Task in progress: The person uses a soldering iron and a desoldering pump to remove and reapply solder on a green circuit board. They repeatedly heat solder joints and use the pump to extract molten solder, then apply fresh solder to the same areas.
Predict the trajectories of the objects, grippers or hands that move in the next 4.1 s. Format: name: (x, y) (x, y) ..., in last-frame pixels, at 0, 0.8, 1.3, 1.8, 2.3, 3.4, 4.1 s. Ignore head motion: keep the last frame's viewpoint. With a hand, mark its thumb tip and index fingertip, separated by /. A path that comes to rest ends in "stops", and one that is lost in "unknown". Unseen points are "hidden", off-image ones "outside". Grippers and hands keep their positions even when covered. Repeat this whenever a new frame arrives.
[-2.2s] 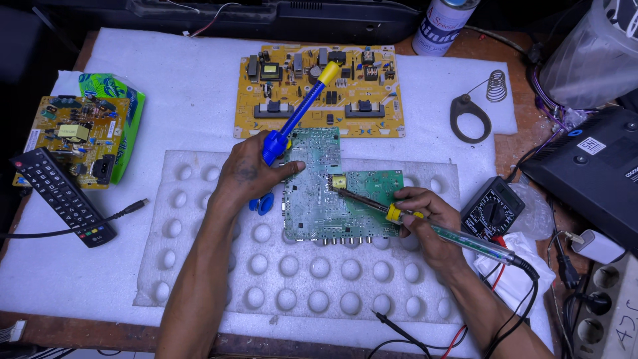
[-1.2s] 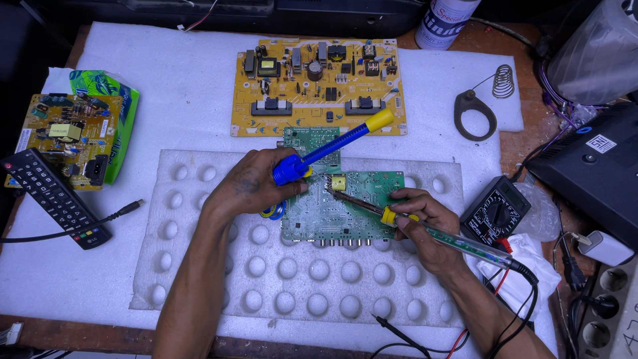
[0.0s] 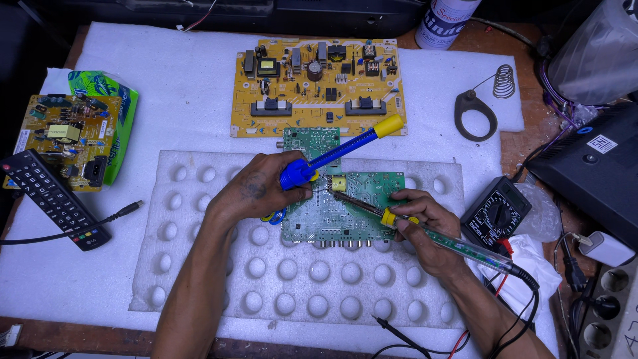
blue and yellow desoldering pump: (296, 175) (298, 174) (293, 169) (269, 149) (262, 143) (325, 273) (251, 116)
soldering iron with yellow collar: (419, 228) (420, 230) (417, 228) (419, 229) (433, 225) (450, 242) (417, 232)
left hand: (309, 194)/(307, 177) (308, 193)/(307, 176) (302, 189)/(302, 168) (282, 163)/(277, 146) (292, 154)/(278, 133) (334, 264)/(339, 258) (250, 117)/(249, 84)
right hand: (402, 220)/(397, 212) (401, 221)/(395, 213) (400, 220)/(395, 212) (403, 221)/(395, 213) (418, 217)/(411, 207) (438, 242)/(433, 221) (400, 220)/(397, 211)

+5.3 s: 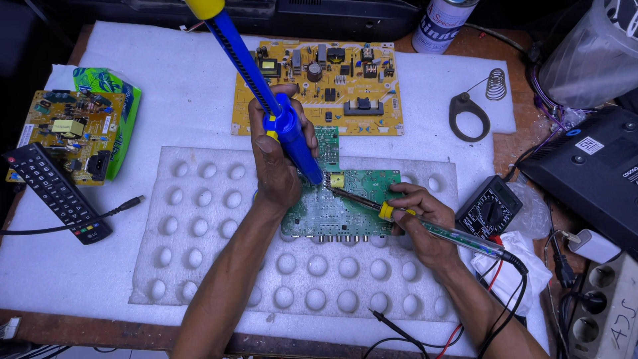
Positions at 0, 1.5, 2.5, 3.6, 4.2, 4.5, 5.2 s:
blue and yellow desoldering pump: (282, 120) (284, 142) (285, 132) (299, 141) (303, 149) (296, 152) (296, 152)
soldering iron with yellow collar: (415, 222) (427, 227) (452, 234) (434, 241) (428, 236) (424, 235) (420, 233)
green L-shaped circuit board: (332, 192) (334, 192) (343, 177) (349, 178) (345, 185) (340, 193) (340, 193)
left hand: (257, 143)/(289, 89) (315, 168)/(278, 123) (325, 160)/(288, 101) (330, 174)/(291, 106) (330, 182)/(290, 119) (324, 187)/(289, 137) (325, 186)/(288, 137)
right hand: (398, 211)/(393, 204) (413, 218)/(407, 211) (439, 225)/(433, 221) (417, 231)/(413, 220) (415, 227)/(411, 218) (411, 225)/(406, 216) (405, 221)/(400, 214)

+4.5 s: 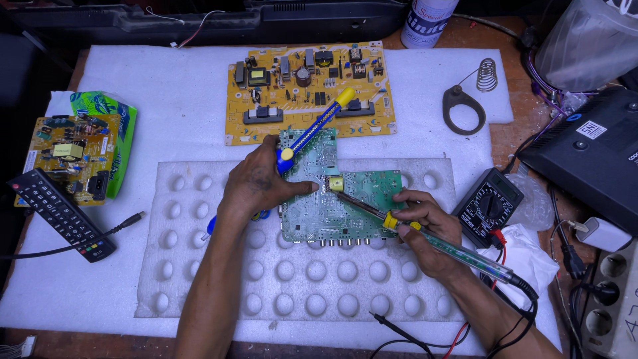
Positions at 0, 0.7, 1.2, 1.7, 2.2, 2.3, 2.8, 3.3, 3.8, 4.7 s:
blue and yellow desoldering pump: (285, 159) (285, 159) (285, 159) (286, 159) (257, 164) (256, 166) (299, 180) (303, 181) (303, 181) (297, 178)
left hand: (314, 192)/(278, 144) (316, 191)/(277, 144) (314, 191)/(277, 144) (315, 191)/(277, 144) (271, 191)/(261, 168) (272, 189)/(266, 171) (305, 200)/(305, 186) (311, 200)/(308, 189) (313, 200)/(310, 190) (305, 197)/(300, 183)

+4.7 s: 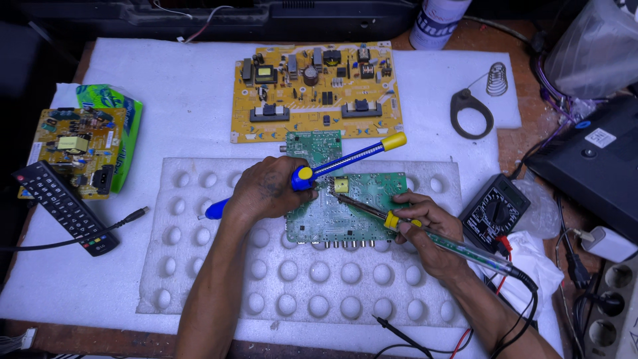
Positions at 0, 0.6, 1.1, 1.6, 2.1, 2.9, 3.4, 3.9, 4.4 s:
blue and yellow desoldering pump: (303, 177) (266, 149) (270, 151) (292, 162) (341, 289) (330, 280) (249, 153) (268, 147) (267, 153)
soldering iron with yellow collar: (420, 231) (420, 229) (421, 232) (500, 226) (471, 257) (489, 247) (420, 247) (410, 250) (406, 251)
left hand: (310, 197)/(306, 182) (283, 155)/(265, 148) (286, 159)/(270, 146) (302, 168)/(291, 153) (346, 272)/(352, 281) (336, 291)/(337, 265) (238, 180)/(258, 116) (265, 169)/(272, 114) (265, 177)/(270, 120)
right hand: (400, 225)/(395, 217) (404, 220)/(400, 215) (404, 224)/(400, 215) (495, 216)/(493, 205) (479, 260)/(465, 238) (485, 244)/(482, 223) (404, 233)/(403, 224) (392, 239)/(391, 228) (393, 239)/(391, 231)

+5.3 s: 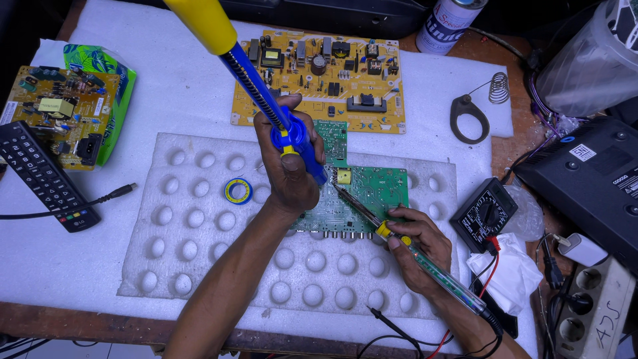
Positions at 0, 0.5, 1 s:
blue and yellow desoldering pump: (288, 135) (289, 136) (306, 128)
left hand: (288, 160)/(295, 106) (287, 161)/(294, 105) (302, 149)/(312, 93)

